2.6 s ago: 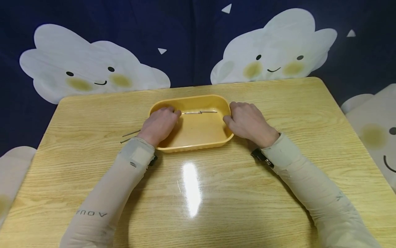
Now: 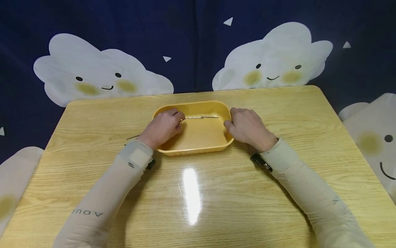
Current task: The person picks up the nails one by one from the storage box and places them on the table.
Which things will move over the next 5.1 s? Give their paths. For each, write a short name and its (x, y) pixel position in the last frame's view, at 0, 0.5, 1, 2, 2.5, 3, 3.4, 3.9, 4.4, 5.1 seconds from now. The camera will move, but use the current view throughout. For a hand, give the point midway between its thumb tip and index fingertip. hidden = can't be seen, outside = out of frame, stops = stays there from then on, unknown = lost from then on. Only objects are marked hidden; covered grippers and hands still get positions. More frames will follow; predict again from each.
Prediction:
thin metal nail: (183, 120) (183, 120) (183, 119) (172, 117) (165, 115) (157, 113) (149, 114) (140, 120) (136, 121) (134, 122)
left hand: (183, 121) (183, 121) (183, 121) (171, 119) (164, 117) (157, 115) (149, 116) (142, 121) (140, 121) (138, 123)

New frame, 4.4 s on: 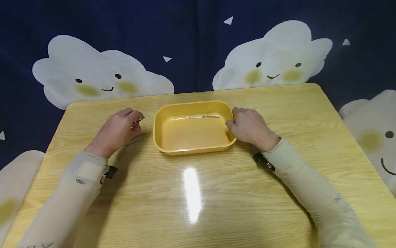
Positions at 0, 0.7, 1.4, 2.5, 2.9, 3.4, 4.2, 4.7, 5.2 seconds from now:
thin metal nail: (137, 122) (135, 123) (138, 129) (140, 133) (140, 133) (139, 132) (137, 134) stops
left hand: (141, 122) (139, 124) (140, 129) (142, 134) (142, 134) (142, 134) (137, 126) (141, 122) (146, 119)

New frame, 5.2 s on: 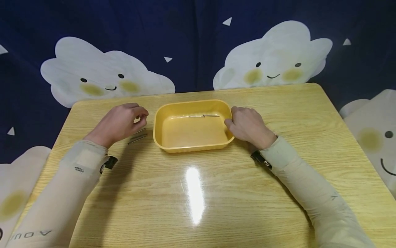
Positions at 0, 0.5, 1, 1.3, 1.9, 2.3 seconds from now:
left hand: (146, 117) (152, 116) (159, 114) (164, 113) (173, 109) (179, 106)

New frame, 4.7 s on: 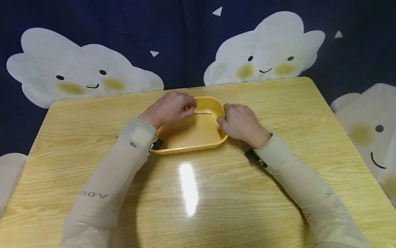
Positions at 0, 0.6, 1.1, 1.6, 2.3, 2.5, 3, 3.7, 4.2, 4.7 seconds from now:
left hand: (195, 109) (193, 112) (191, 117) (188, 117) stops

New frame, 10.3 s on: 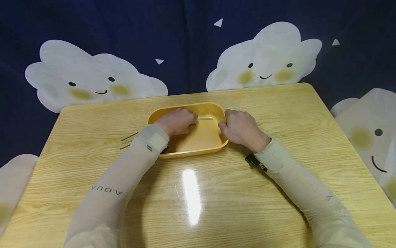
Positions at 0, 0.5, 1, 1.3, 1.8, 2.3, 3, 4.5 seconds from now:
thin metal nail: (192, 124) (191, 123) (188, 120) (185, 119) (181, 119) (177, 117) (172, 116) (158, 115)
left hand: (192, 127) (191, 126) (185, 122) (180, 122) (178, 122) (173, 121) (170, 118) (156, 118)

